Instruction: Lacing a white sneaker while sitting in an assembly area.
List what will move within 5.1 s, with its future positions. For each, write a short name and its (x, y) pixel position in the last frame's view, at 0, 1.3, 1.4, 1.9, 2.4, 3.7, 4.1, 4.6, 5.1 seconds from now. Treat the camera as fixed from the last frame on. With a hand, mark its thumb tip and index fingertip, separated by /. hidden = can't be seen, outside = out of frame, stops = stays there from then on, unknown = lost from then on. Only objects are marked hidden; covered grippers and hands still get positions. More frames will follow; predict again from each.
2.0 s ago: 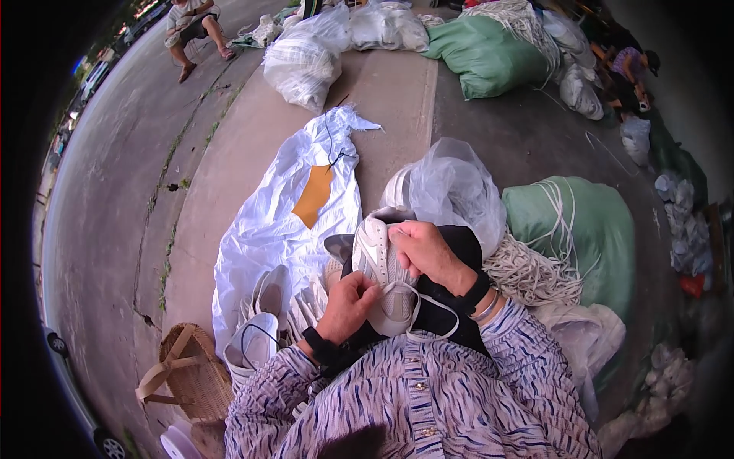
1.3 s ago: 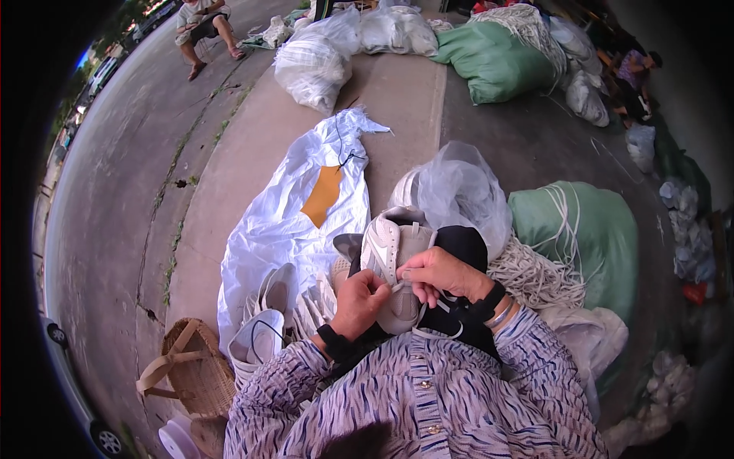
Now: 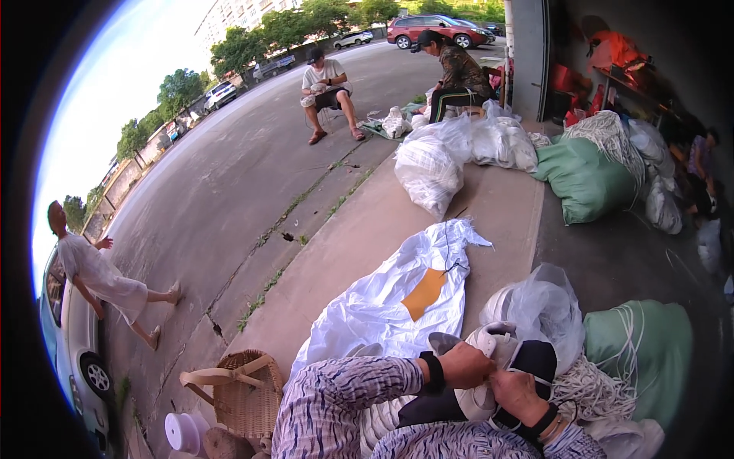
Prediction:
white shoelace: (505, 369) (502, 380) (505, 380) (503, 382) (497, 378) (492, 378) (489, 378) (489, 378) (495, 376)
left hand: (482, 378)/(481, 371) (517, 332)/(523, 334) (520, 332)/(524, 333) (506, 365)/(506, 336) (489, 394)/(498, 355) (469, 398)/(468, 372) (472, 391)/(469, 376) (465, 382)/(461, 381) (467, 393)/(468, 350)
right hand: (491, 378)/(490, 377) (543, 323)/(527, 326) (537, 322)/(521, 321) (531, 314)/(515, 319) unknown

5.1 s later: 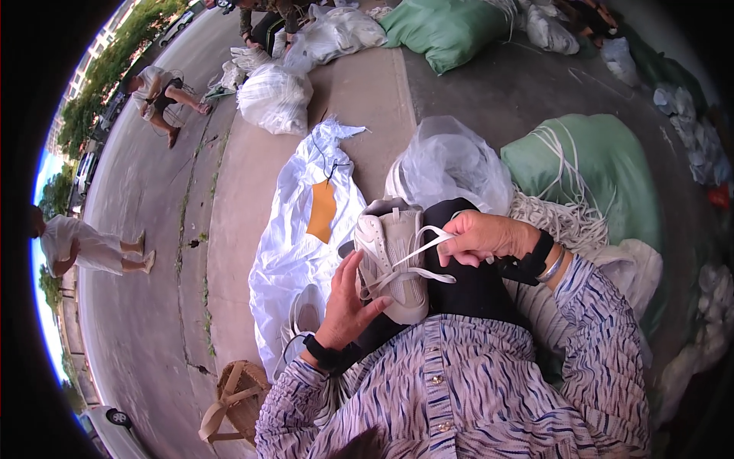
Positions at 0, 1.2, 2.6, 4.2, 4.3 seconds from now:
white shoelace: (403, 269) (390, 217) (399, 270) stops
left hand: (389, 300)/(361, 253) (377, 260)/(380, 245) (163, 349)/(168, 343) (386, 268)/(375, 270) (385, 270)/(375, 273)
right hand: (441, 254)/(444, 262) (361, 128)/(392, 123) (604, 229)/(603, 228) (438, 259)/(442, 257) (440, 259)/(445, 258)

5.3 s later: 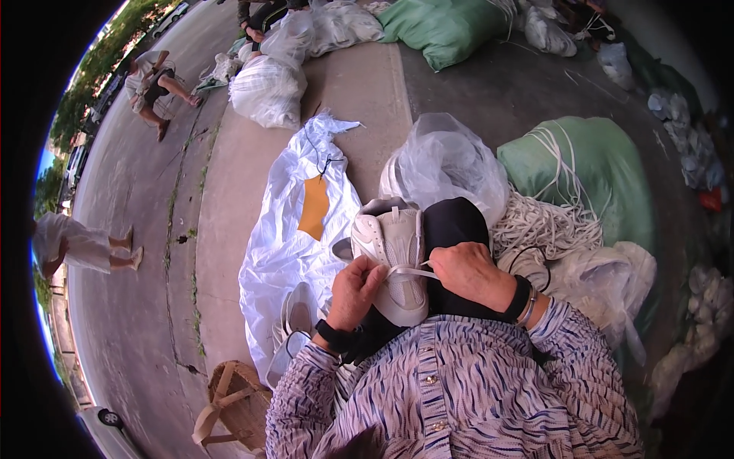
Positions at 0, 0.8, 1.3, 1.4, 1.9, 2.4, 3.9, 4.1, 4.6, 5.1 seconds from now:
left hand: (382, 270)/(380, 274) (381, 264)/(388, 248) (394, 260)/(387, 258) (391, 255)/(383, 254) (419, 247)/(416, 243) (410, 221)/(405, 229) (382, 263)/(375, 258) (378, 260)/(371, 257) (379, 267)/(374, 260) (387, 269)/(388, 264)
right hand: (433, 265)/(443, 268) (428, 254)/(421, 247) (432, 265)/(421, 250) (434, 264)/(422, 252) (433, 265)/(430, 254) (434, 262)/(433, 251) (444, 249)/(440, 250) (430, 238)/(431, 237) (488, 209)/(484, 214) (434, 247)/(435, 246)

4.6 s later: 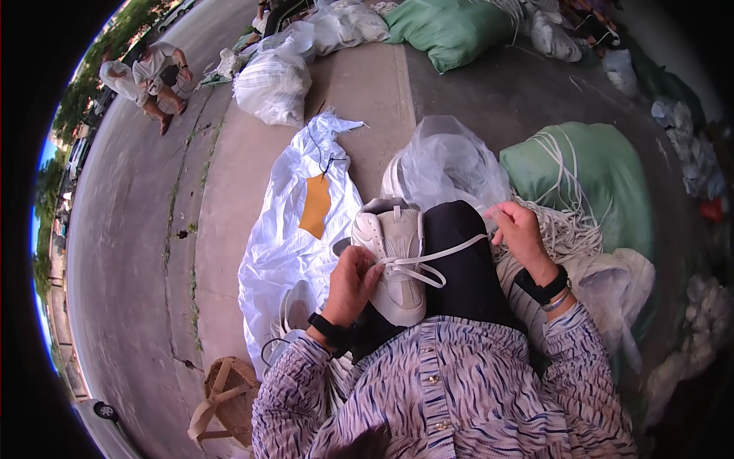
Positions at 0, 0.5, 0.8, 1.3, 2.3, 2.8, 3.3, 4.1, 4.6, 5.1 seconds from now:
left hand: (379, 268)/(375, 261) (387, 270)/(389, 265) (385, 273)/(393, 266) (384, 273)/(389, 266) (356, 248)/(356, 251) (272, 226)/(278, 229) (323, 256)/(321, 239) (372, 268)/(372, 277) (375, 264)/(377, 277) (377, 266)/(385, 243)
right hand: (490, 213)/(486, 218) (435, 250)/(436, 248) (434, 236)/(431, 244) (445, 202)/(435, 212) (434, 271)/(431, 269) (446, 268)/(446, 266) (491, 234)/(488, 235) (422, 262)/(425, 258) (427, 258)/(423, 258) (419, 252)/(418, 248)

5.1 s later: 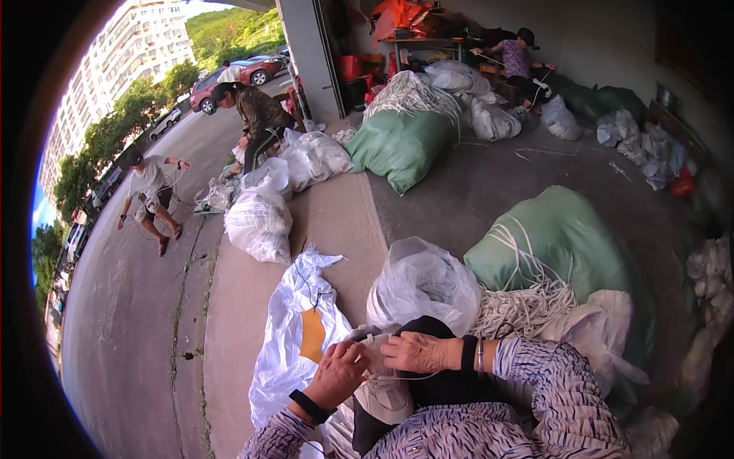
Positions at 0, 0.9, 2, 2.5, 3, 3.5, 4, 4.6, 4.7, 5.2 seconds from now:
left hand: (366, 377)/(368, 360) (361, 351)/(365, 359) (242, 343)/(255, 349) (352, 380)/(354, 374) (364, 401)/(361, 392) (358, 362)/(353, 357) (367, 385)/(358, 381) (339, 364)/(338, 362) (328, 360)/(325, 356) (269, 356)/(269, 350)
right hand: (397, 362)/(397, 359) (383, 356)/(381, 355) (488, 264)/(483, 272) (437, 312)/(435, 320) (414, 326)/(413, 337) (420, 327)/(418, 337) (459, 325)/(456, 333) (409, 354)/(406, 350) (406, 358)/(401, 353) (410, 349)/(410, 346)

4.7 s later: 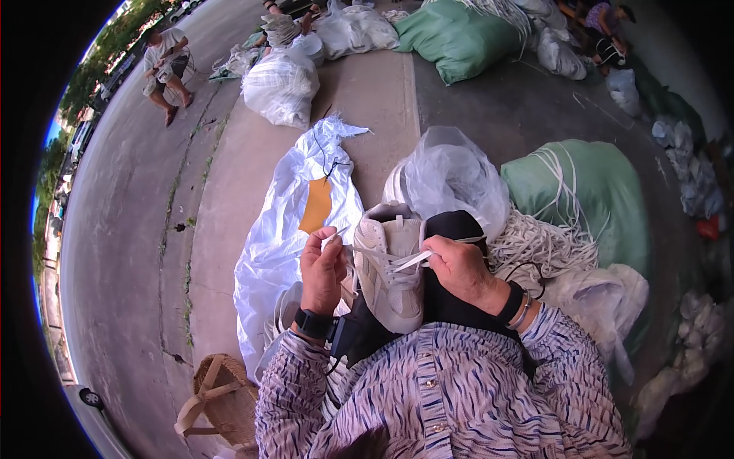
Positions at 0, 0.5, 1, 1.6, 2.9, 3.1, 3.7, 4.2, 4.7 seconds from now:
left hand: (337, 239)/(334, 233) (265, 225)/(266, 218) (308, 263)/(311, 274) (381, 276)/(378, 285) (380, 262)/(374, 264) (385, 263)/(375, 261) (388, 260)/(387, 247) (378, 276)/(380, 259) (393, 253)/(388, 254)
right hand: (433, 255)/(429, 248) (442, 245)/(442, 242) (494, 245)/(489, 249) (431, 261)/(437, 260) (432, 257)/(431, 256) (431, 259)/(431, 257) (428, 258)/(428, 252) (418, 256)/(420, 253) (418, 263)/(409, 256)

